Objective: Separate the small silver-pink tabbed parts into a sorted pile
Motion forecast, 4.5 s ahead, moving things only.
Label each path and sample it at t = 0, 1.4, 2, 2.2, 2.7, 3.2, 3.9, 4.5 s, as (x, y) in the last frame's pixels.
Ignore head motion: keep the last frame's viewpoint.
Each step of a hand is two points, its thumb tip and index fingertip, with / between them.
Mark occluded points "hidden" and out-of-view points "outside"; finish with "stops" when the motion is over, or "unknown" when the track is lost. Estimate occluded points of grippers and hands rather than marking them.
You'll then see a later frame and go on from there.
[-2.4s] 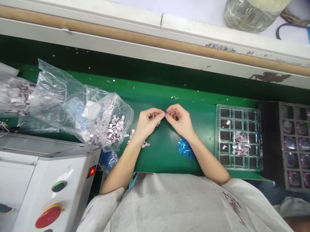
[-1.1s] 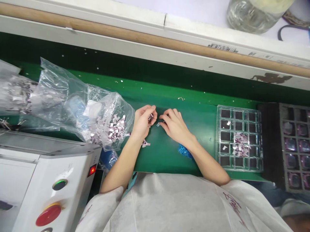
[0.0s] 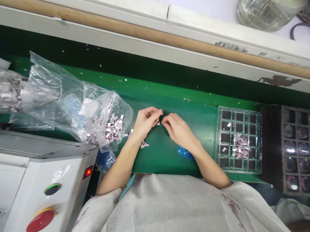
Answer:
handful of silver-pink tabbed parts: (150, 116) (147, 118) (154, 117) (155, 118) (153, 122) (133, 117) (136, 117) (150, 116)
left hand: (164, 110)/(162, 116) (154, 102)/(147, 115) (168, 114)/(167, 116) (167, 115)/(167, 117) (158, 117)/(157, 119) (135, 95)/(135, 112) (144, 99)/(140, 111) (164, 113)/(162, 116)
right hand: (165, 122)/(163, 125) (160, 125)/(158, 128) (168, 113)/(170, 113) (168, 113)/(169, 111) (172, 113)/(172, 117) (151, 115)/(145, 111) (164, 122)/(158, 119) (165, 121)/(164, 117)

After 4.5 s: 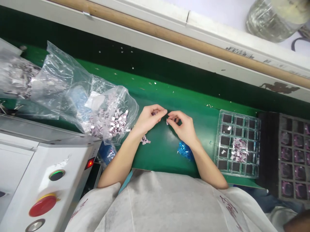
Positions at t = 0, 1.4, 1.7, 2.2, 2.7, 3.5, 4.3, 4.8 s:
handful of silver-pink tabbed parts: (155, 113) (159, 118) (158, 117) (154, 117) (160, 117) (155, 117) (165, 123) (232, 138)
left hand: (169, 111)/(166, 115) (170, 110)/(168, 115) (166, 109)/(163, 113) (163, 108)/(160, 115) (173, 114)/(170, 121) (164, 108)/(161, 113) (177, 112)/(167, 117) (254, 134)/(237, 135)
right hand: (168, 120)/(167, 117) (172, 117)/(170, 119) (177, 119)/(173, 121) (169, 124)/(167, 125) (173, 117)/(175, 116) (172, 119)/(171, 109) (174, 137)/(174, 129) unknown

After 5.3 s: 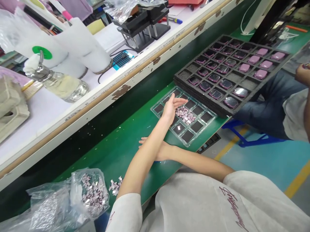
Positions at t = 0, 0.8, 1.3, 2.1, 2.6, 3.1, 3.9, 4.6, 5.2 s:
pile of blue film scraps: hidden (148, 154) (147, 155) (154, 156) (150, 160) (150, 155) (151, 149) (155, 148) (153, 146)
left hand: (174, 90)/(184, 101) (146, 153)/(139, 143) (134, 154)/(134, 140) (139, 151)/(140, 146) (133, 156)/(133, 151) (124, 169)/(127, 162) (118, 167)/(121, 157) (116, 169)/(119, 163) (121, 166)/(122, 161)
right hand: (144, 156)/(138, 150) (144, 148)/(138, 146) (144, 147)/(140, 145) (152, 151)/(149, 143) (148, 155)/(143, 145) (151, 170)/(143, 154) (143, 158)/(143, 156) (145, 170)/(138, 162) (149, 155)/(148, 149)

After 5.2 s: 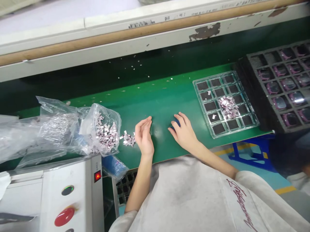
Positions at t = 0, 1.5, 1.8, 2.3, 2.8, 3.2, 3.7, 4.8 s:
pile of blue film scraps: (178, 122) (184, 127) (181, 124) (179, 126) (183, 128) (183, 128) (179, 128) (179, 123)
left hand: (147, 125)/(147, 121) (169, 123)/(174, 114) (150, 126)/(154, 119) (150, 135)/(150, 131) (150, 143)/(145, 140) (148, 143)/(146, 140) (151, 143)/(149, 139) (127, 164)/(126, 159)
right hand: (170, 129)/(171, 123) (192, 125)/(191, 111) (177, 128)/(174, 118) (173, 134)/(171, 129) (185, 117)/(184, 108) (188, 139)/(189, 121) (171, 132)/(170, 114) (182, 111)/(182, 116)

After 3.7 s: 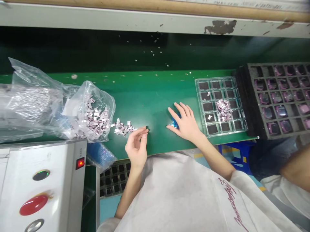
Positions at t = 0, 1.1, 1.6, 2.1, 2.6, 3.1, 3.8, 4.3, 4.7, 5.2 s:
pile of blue film scraps: (175, 124) (178, 118) stops
long strip of blue film tabs: hidden hidden hidden hidden hidden (100, 152) (99, 155) (110, 171) (139, 165) (144, 136)
left hand: (145, 134)/(144, 130) (117, 153)/(117, 148) (113, 157)/(110, 153) (127, 151)/(123, 145) (142, 151)/(142, 144) (104, 166)/(107, 164) (101, 168)/(105, 166) (93, 176)/(100, 171) (106, 166)/(104, 161) (118, 148)/(101, 144)
right hand: (167, 126)/(168, 108) (182, 105)/(180, 112) (197, 97)/(183, 108) (200, 100)/(172, 97) (180, 105)/(175, 106) (120, 166)/(110, 164) (106, 162)/(102, 160) (122, 177)/(110, 181) (169, 172)/(154, 168) (183, 119)/(179, 109)

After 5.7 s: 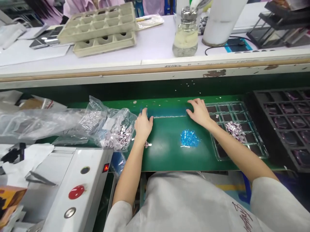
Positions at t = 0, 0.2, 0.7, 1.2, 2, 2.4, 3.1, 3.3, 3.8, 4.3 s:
small pile of silver-pink tabbed parts: (147, 144) (147, 144) (144, 143) hidden hidden (149, 131) (146, 126) stops
long strip of blue film tabs: (167, 111) (167, 110) (159, 109) (158, 109) (152, 116) (156, 112) (162, 112) (161, 111) (161, 113) (157, 113)
single silver-pink tabbed part: hidden hidden hidden hidden hidden hidden (143, 135) (144, 137) (149, 131) (177, 111)
left hand: (152, 116)/(148, 110) (151, 115)/(144, 107) (151, 145)/(146, 133) (153, 138)/(148, 126) (154, 134)/(149, 120) (155, 137)/(153, 120) (142, 136)/(142, 133) (145, 140)/(143, 138) (147, 131)/(147, 131) (175, 110)/(176, 110)
right hand: (188, 110)/(187, 104) (187, 110)/(185, 108) (184, 109)/(183, 105) (179, 110)/(178, 103) (181, 114)/(179, 109) (181, 112)/(180, 109) (183, 111)/(179, 106) (182, 109)/(182, 104) (187, 109)/(184, 106) (186, 110)/(183, 107)

